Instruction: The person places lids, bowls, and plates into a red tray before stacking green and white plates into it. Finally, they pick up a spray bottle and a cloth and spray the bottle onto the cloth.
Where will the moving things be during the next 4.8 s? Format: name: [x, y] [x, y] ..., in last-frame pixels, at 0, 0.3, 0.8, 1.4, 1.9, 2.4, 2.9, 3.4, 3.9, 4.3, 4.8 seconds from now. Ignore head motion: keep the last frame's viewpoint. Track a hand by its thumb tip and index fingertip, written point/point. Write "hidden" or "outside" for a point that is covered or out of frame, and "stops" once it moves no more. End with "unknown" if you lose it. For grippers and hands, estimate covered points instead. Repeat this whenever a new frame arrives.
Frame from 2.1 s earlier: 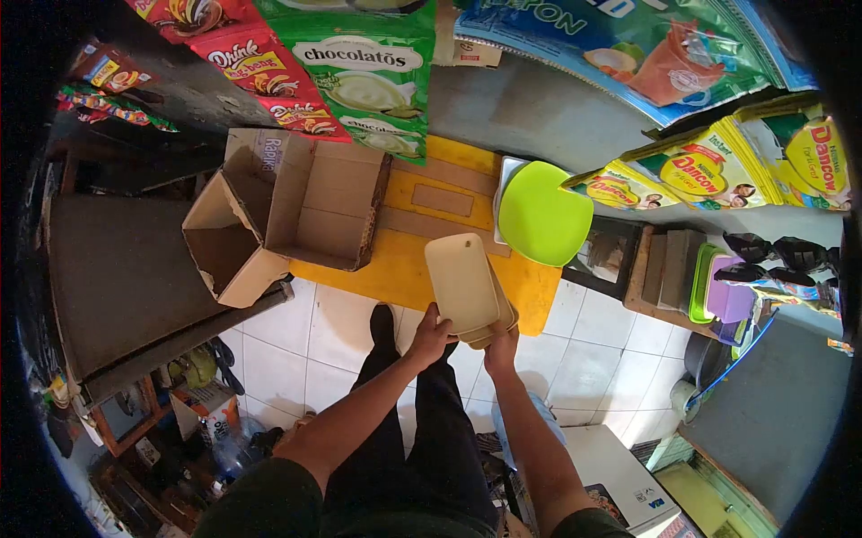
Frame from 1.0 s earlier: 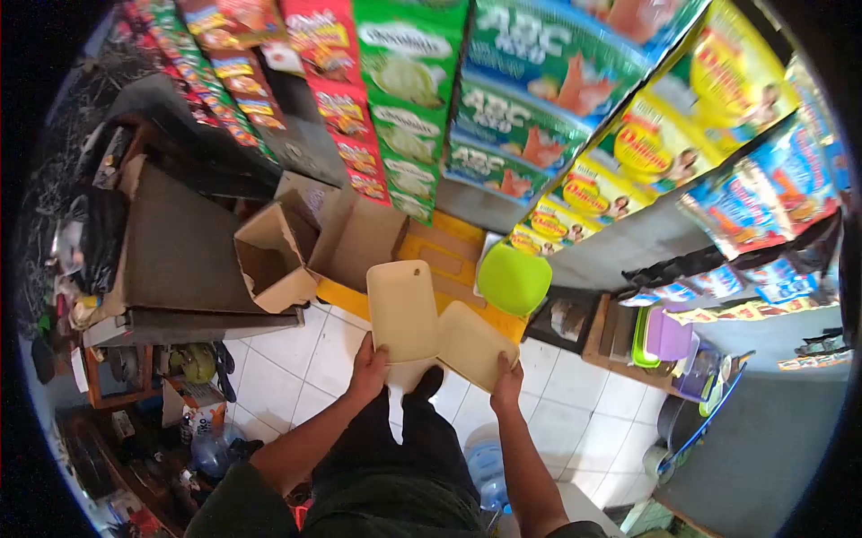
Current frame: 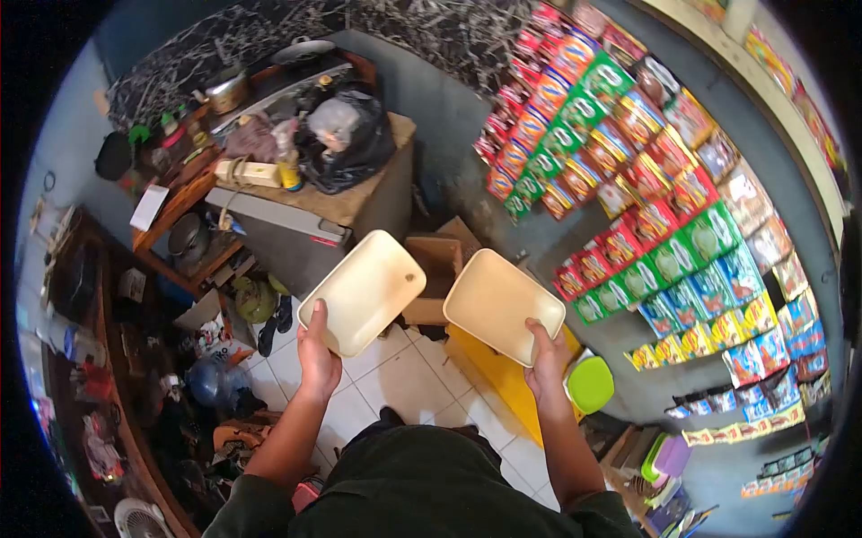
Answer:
beige rectangular lid with vent hole: [362, 293] [327, 293] [297, 318] [299, 478] outside outside outside outside outside outside outside
beige rectangular lids: [504, 307] [460, 285] [388, 258] [269, 392] [240, 497] [224, 499] [221, 516] outside outside outside outside
left hand: [318, 303]/[327, 295] [284, 307]/[294, 301] [282, 344]/[276, 338] [312, 500]/[295, 503] outside outside outside outside outside outside outside
right hand: [529, 321]/[534, 308] [487, 296]/[493, 279] [412, 253]/[408, 233] [281, 382]/[262, 366] [247, 494]/[227, 480] [224, 497]/[209, 482] [212, 508]/[204, 500] [234, 534]/[230, 537] outside outside outside

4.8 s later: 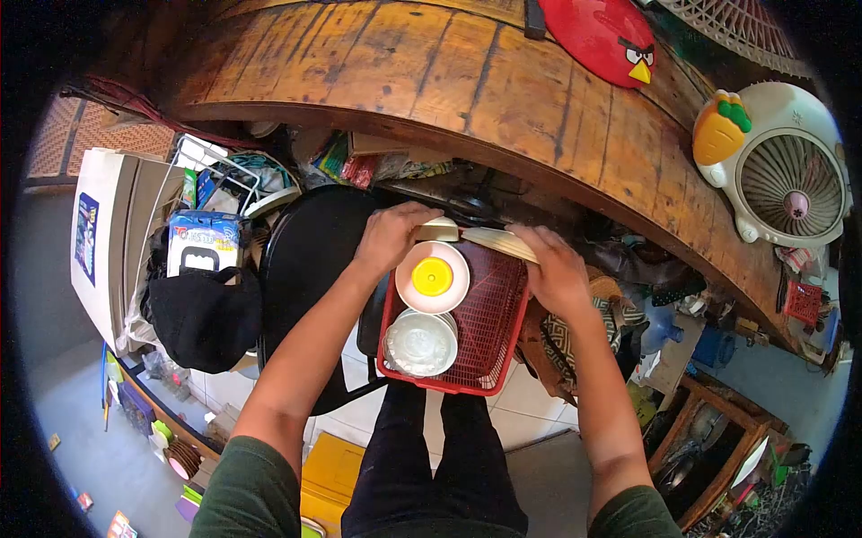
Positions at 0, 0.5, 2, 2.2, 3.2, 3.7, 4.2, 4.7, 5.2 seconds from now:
beige rectangular lids: [500, 243] [464, 250] [443, 253] [443, 254] [443, 250] [438, 243] stops
left hand: [417, 227]/[436, 211] [436, 228]/[452, 211] [436, 270]/[456, 228] [427, 268]/[453, 233] [436, 257]/[439, 228] [422, 242]/[432, 210] [440, 455]/[436, 417] outside outside
right hand: [535, 258]/[517, 228] [493, 266]/[473, 236] [457, 262]/[451, 244] [463, 280]/[470, 252] [454, 294]/[472, 272] [465, 307]/[484, 284] [580, 398]/[583, 374] outside/[630, 525] outside

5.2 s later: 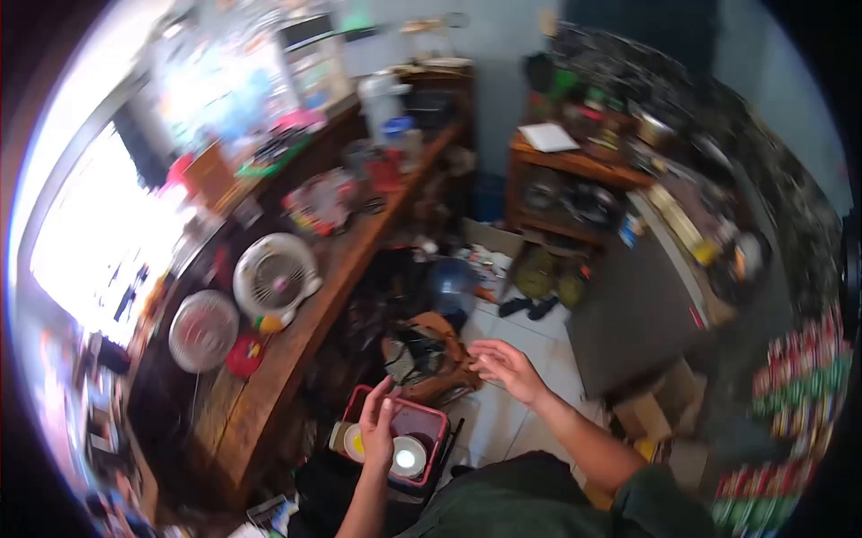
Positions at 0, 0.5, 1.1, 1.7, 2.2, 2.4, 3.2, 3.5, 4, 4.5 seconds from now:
left hand: [391, 402]/[389, 382] [550, 350]/[549, 338] [620, 313]/[616, 312] [697, 424]/[695, 427] outside outside outside outside outside outside
right hand: [484, 356]/[474, 345] [643, 361]/[632, 350] [646, 367]/[638, 358] [650, 503]/[649, 495] outside outside outside outside outside outside

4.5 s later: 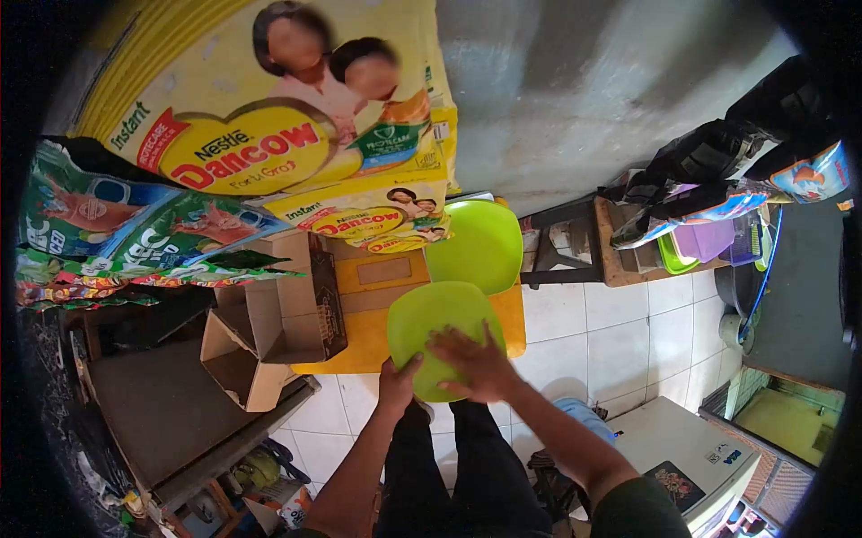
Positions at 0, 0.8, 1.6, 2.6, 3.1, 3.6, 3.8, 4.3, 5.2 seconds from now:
green plastic plate: [444, 339] [407, 348] [351, 396] outside outside outside outside outside outside
green plastic plate: [475, 247] [472, 251] [449, 340] outside outside outside outside outside outside
left hand: [421, 353]/[421, 349] [386, 362]/[386, 358] [331, 416]/[339, 412] outside outside outside outside outside outside
right hand: [449, 379]/[445, 334] [501, 276]/[513, 276] [493, 356]/[505, 333] [169, 509]/[159, 490] outside outside outside outside outside

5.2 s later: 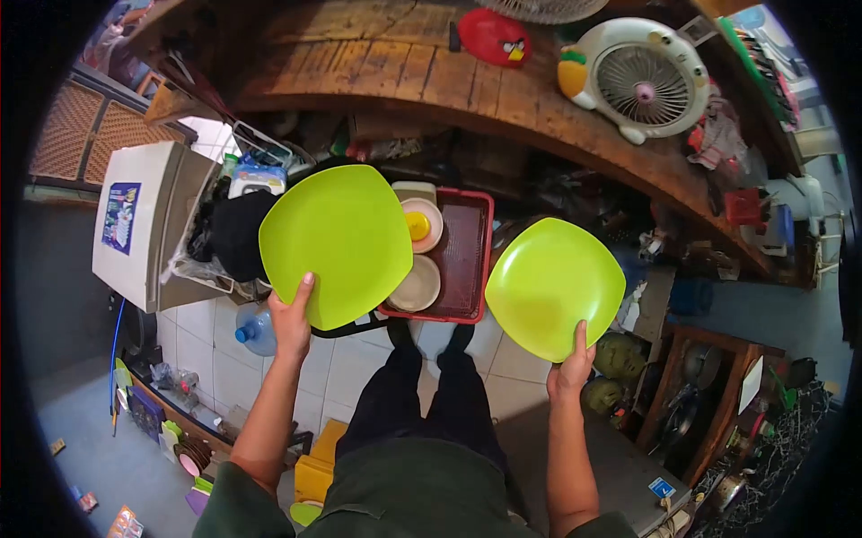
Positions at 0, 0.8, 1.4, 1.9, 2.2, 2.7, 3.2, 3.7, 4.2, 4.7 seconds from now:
green plastic plate: [335, 246] [421, 293] [477, 288] [488, 265] [496, 226] [476, 221] [464, 232] [474, 233] [479, 235] [471, 236]
green plastic plate: [555, 289] [510, 286] [496, 292] [490, 268] [498, 227] [480, 222] [466, 233] [477, 233] [480, 235] [472, 236]
left hand: [307, 274]/[308, 267] [394, 310]/[394, 306] [444, 282]/[440, 277] [456, 265]/[437, 251] [442, 261]/[428, 248] [462, 249]/[461, 258] [454, 260]/[447, 262] [475, 264]/[470, 265] [486, 265]/[471, 268] [480, 263]/[461, 268]
right hand: [586, 321]/[584, 309] [534, 302]/[533, 297] [526, 295]/[517, 295] [520, 275]/[519, 272] [523, 237]/[523, 230] [497, 217]/[482, 219] [476, 227]/[467, 230] [491, 222]/[476, 230] [504, 227]/[488, 229] [501, 229]/[485, 228]

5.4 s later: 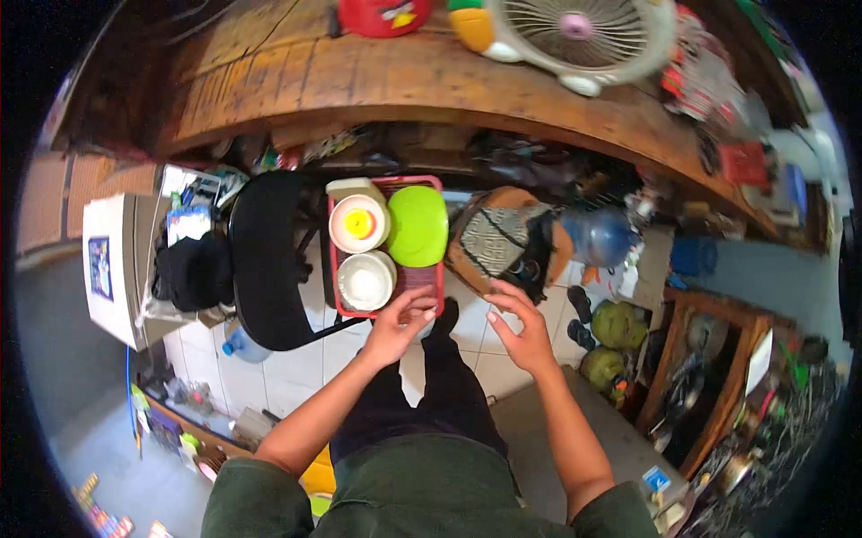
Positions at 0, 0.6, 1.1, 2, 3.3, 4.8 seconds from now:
green plastic plate: hidden hidden [328, 515] [328, 515] [319, 506] [358, 523]
left hand: [432, 315]/[430, 289] [444, 462]/[478, 431] [471, 537]/[490, 523] outside [337, 517]/[342, 512] [371, 525]/[371, 520]
right hand: [492, 316]/[489, 298] [510, 479]/[525, 459] outside outside [303, 495]/[303, 491] [317, 514]/[320, 505]

